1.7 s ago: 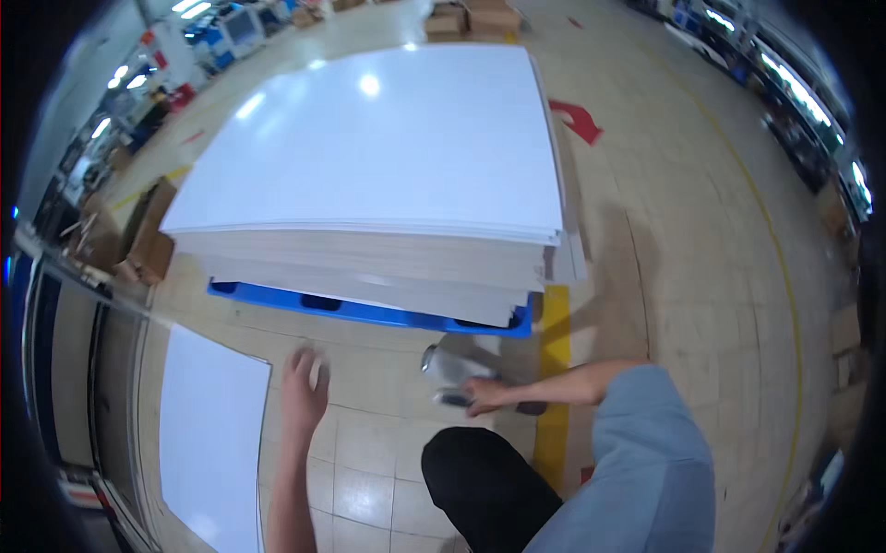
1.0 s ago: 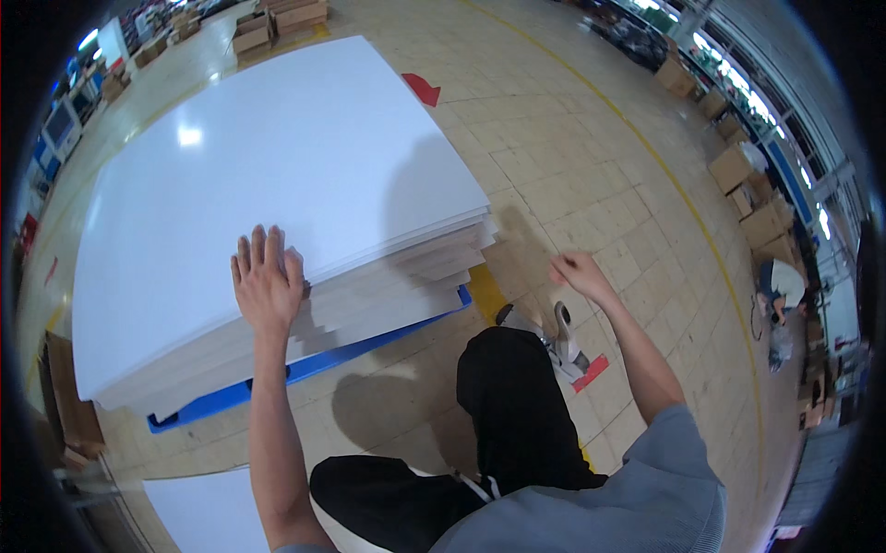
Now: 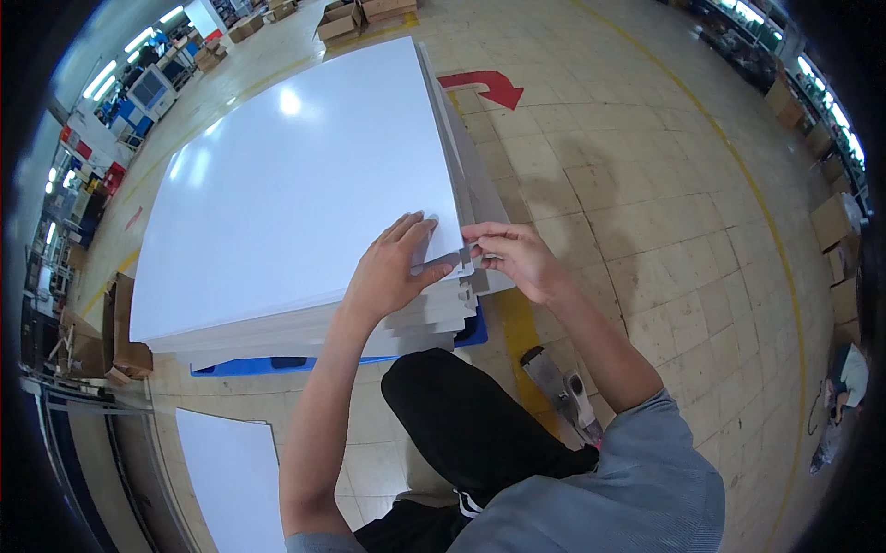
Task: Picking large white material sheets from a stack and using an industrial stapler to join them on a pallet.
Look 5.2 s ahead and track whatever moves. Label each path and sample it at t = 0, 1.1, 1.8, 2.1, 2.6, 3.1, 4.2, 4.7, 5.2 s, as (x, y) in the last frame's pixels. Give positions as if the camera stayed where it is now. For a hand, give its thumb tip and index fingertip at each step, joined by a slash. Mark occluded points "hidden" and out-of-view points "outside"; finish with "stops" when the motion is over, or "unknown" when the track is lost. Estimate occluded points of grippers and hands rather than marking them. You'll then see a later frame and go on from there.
left hand: (444, 260)/(429, 226) (433, 264)/(428, 233) (407, 236)/(390, 192) (403, 240)/(416, 218) (416, 243)/(413, 224) (419, 242)/(425, 217) (408, 233)/(414, 214) (398, 244)/(412, 229) (401, 238)/(417, 232)
right hand: (483, 239)/(466, 236) (442, 253)/(452, 241) (433, 243)/(439, 225) (433, 244)/(439, 229) (433, 243)/(438, 228) (434, 241)/(438, 226) (426, 241)/(431, 223) (430, 244)/(432, 226) (430, 250)/(435, 230)

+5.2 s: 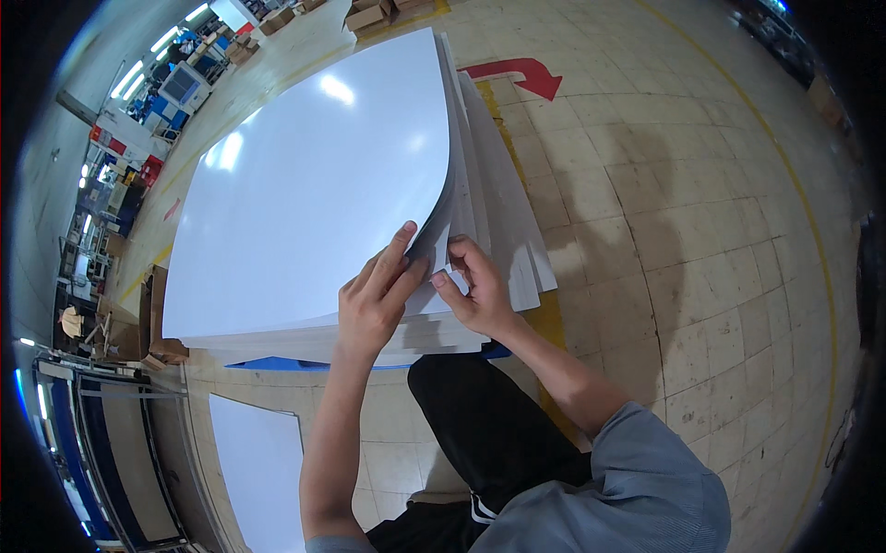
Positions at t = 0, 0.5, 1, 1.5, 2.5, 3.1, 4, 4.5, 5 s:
bunch of large white sheets: (324, 185) (328, 184) (327, 183) (320, 195) (309, 201) (306, 190) (313, 182) (321, 180) (323, 181)
left hand: (404, 267)/(420, 261) (399, 275)/(415, 257) (415, 271)/(415, 250) (398, 266)/(401, 244) (434, 297)/(436, 258) (405, 276)/(411, 243) (380, 269)/(391, 258) (406, 293)/(410, 260) (404, 291)/(411, 260)
right hand: (435, 278)/(442, 256) (434, 279)/(440, 258) (434, 277)/(441, 259) (441, 263)/(426, 231) (441, 293)/(454, 296) (407, 275)/(416, 266) stops

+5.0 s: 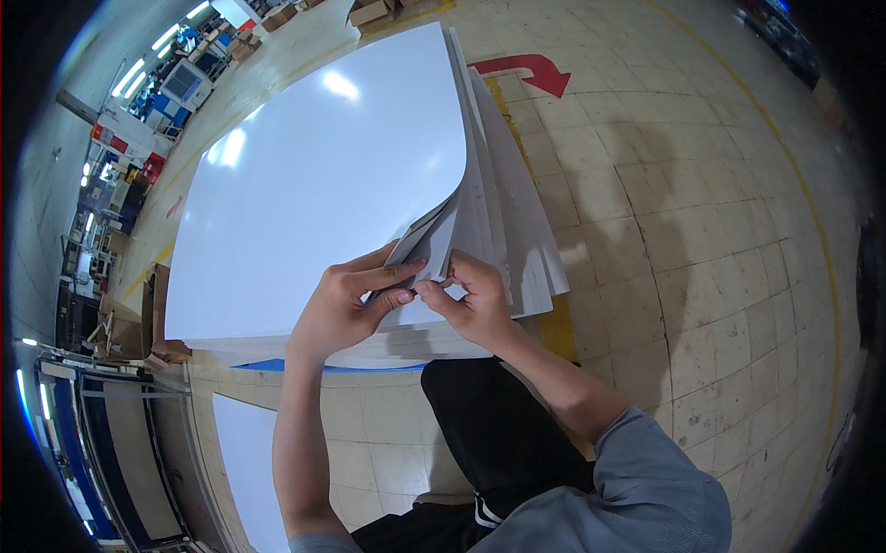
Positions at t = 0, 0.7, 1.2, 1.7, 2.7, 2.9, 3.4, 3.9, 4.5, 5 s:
bunch of large white sheets: (328, 182) (322, 187) (315, 196) (305, 207) (308, 206) (320, 201) (325, 185) (326, 168) (318, 192) (329, 195)
left hand: (415, 299)/(422, 266) (413, 292)/(422, 266) (416, 289)/(423, 266) (421, 282)/(425, 261) (415, 285)/(424, 272) (409, 283)/(424, 261) (358, 247)/(369, 224) (355, 253)/(360, 231) (376, 260)/(371, 236) (389, 273)/(379, 251)
right hand: (421, 287)/(422, 274) (422, 285)/(427, 275) (429, 278)/(429, 271) (432, 272)/(433, 267) (486, 222)/(435, 225) (478, 233)/(435, 234) (450, 222)/(448, 182) (410, 274)/(406, 222) (416, 288)/(406, 233) (412, 293)/(401, 241)

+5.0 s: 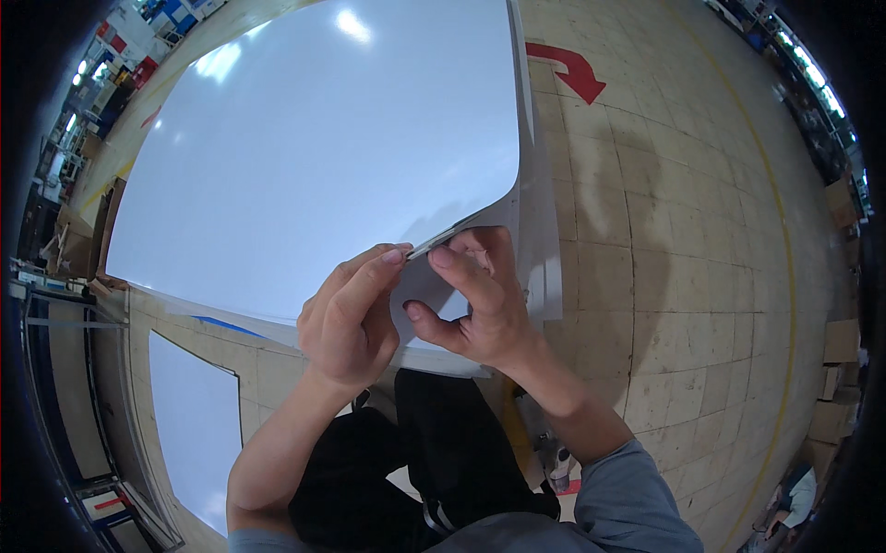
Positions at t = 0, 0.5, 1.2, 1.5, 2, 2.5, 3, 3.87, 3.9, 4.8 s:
bunch of large white sheets: (330, 145) (339, 158) (343, 162) (344, 159) (354, 155) (357, 158) (358, 160) (253, 80) (237, 86) (297, 275)
left hand: (384, 272)/(387, 249) (389, 274)/(390, 253) (390, 281)/(409, 264) (388, 281)/(411, 269) (386, 286)/(414, 273) (392, 287)/(415, 279) (394, 291)/(418, 284) (248, 168)/(256, 147) (278, 238)/(288, 220) (663, 540)/(637, 534)
right hand: (410, 305)/(427, 248) (408, 311)/(423, 257) (409, 323)/(425, 275) (407, 323)/(428, 261) (412, 329)/(460, 258) (413, 334)/(460, 261) (413, 331)/(458, 264) (600, 229)/(555, 224) (603, 244)/(561, 238) (637, 289)/(612, 285)

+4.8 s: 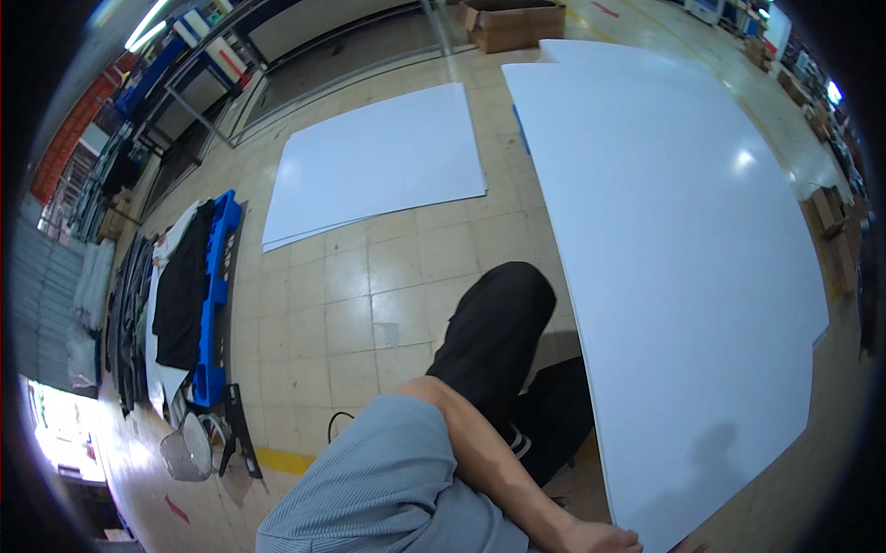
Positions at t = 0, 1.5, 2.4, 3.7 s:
bunch of large white sheets: (671, 270) (696, 347) (707, 340) (460, 83)
left hand: outside (559, 85)/(552, 101) (597, 82)/(584, 82) (169, 65)/(157, 69)
right hand: (700, 488)/(689, 475) outside outside (782, 212)/(795, 201)

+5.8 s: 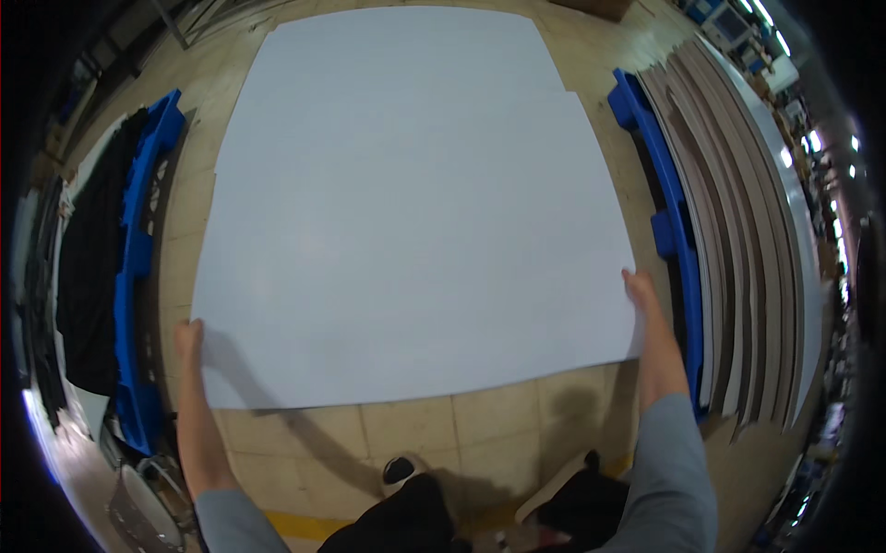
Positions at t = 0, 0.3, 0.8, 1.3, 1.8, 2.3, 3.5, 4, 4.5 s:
bunch of large white sheets: (408, 235) (428, 228) (440, 251) (437, 278) (445, 256) (445, 256) (441, 253) (443, 259) (444, 260)
heavy-duty beige stapler: hidden hidden hidden hidden (649, 473) (649, 473) (668, 381) (669, 370) (669, 362)
left hand: (192, 311)/(184, 316) (218, 319)/(211, 325) (223, 319)/(213, 331) (225, 319)/(214, 332) (274, 369)/(278, 373) (375, 390)/(391, 391) (376, 375)/(380, 375) (384, 378)/(383, 376) (385, 380)/(384, 378)
right hand: (624, 265)/(631, 260) (632, 278)/(642, 282) (631, 289)/(639, 293) (631, 298)/(644, 303) (650, 390)/(661, 378) (688, 507)/(687, 516) (663, 325)/(664, 333) (669, 321)/(669, 330) (673, 319)/(673, 328)

